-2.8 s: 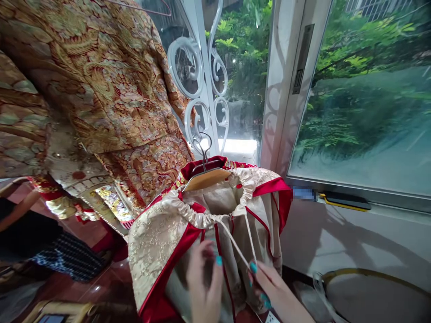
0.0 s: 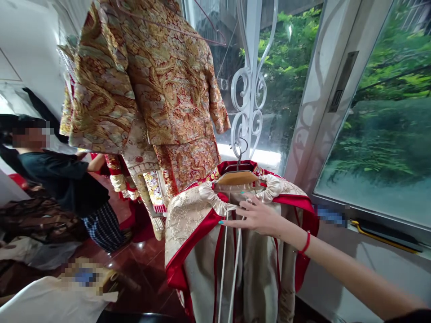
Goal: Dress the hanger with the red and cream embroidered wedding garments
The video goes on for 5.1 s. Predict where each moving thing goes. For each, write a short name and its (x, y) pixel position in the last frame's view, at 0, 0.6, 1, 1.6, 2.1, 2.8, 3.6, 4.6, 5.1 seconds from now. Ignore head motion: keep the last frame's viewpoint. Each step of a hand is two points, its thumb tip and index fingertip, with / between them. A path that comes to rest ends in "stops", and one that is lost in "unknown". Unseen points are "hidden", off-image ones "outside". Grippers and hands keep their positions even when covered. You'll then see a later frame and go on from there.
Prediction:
cream and red embroidered drawstring skirt: (237, 249) (241, 240) (241, 236) (240, 234) (241, 237) (240, 239) (237, 241) (235, 234) (236, 237)
right hand: (242, 218)/(226, 222) (239, 223)/(241, 220) (244, 218)/(246, 220) (256, 223)/(251, 225) (259, 219)/(252, 224) (271, 225)/(264, 227) (271, 222)/(276, 233) (291, 218)/(312, 230) (316, 208)/(338, 224)

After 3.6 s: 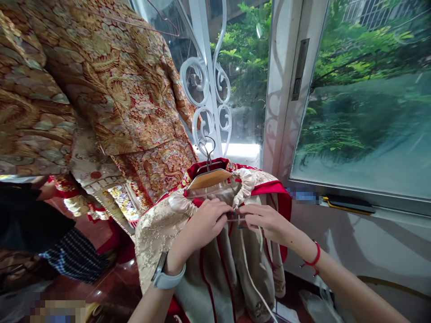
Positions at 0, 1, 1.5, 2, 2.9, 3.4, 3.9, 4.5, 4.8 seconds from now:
cream and red embroidered drawstring skirt: (214, 251) (214, 242) (217, 243) (215, 239) (220, 247) (220, 243) (220, 240) (219, 242) (217, 241)
right hand: (247, 223)/(252, 233) (267, 214)/(287, 222) (289, 198)/(309, 209) (271, 212)/(271, 208) (247, 201)/(245, 209) (251, 205)/(245, 203) (254, 213)/(245, 211) (218, 206)/(219, 212) (224, 206)/(220, 215)

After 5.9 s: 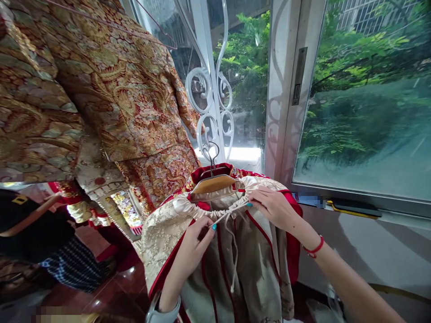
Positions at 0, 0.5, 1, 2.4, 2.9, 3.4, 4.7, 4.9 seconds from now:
cream and red embroidered drawstring skirt: (222, 253) (222, 256) (219, 249) (223, 250) (224, 242) (221, 248) (224, 259) (221, 253)
left hand: (217, 227)/(214, 237) (218, 237)/(218, 234) (193, 236)/(194, 223) (164, 213)/(165, 215) (165, 213)/(162, 213) unknown
right hand: (248, 202)/(250, 208) (260, 202)/(262, 203) (279, 199)/(275, 184) (258, 178)/(254, 181) (258, 168)/(257, 172) (265, 178)/(258, 183) (274, 186)/(265, 184) (277, 205)/(268, 182)

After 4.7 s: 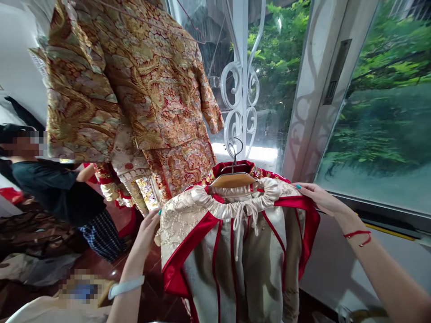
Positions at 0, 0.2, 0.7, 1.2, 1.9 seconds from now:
cream and red embroidered drawstring skirt: (237, 253) (235, 246) (239, 243) (240, 243) (246, 249)
left hand: (164, 214)/(165, 211) (186, 220)/(172, 198) (206, 205)/(202, 186) (186, 232)/(185, 210) (228, 282)/(218, 275)
right hand: (296, 188)/(285, 185) (299, 208)/(288, 183) (305, 192)/(290, 188) (309, 211)/(300, 184) (254, 274)/(258, 268)

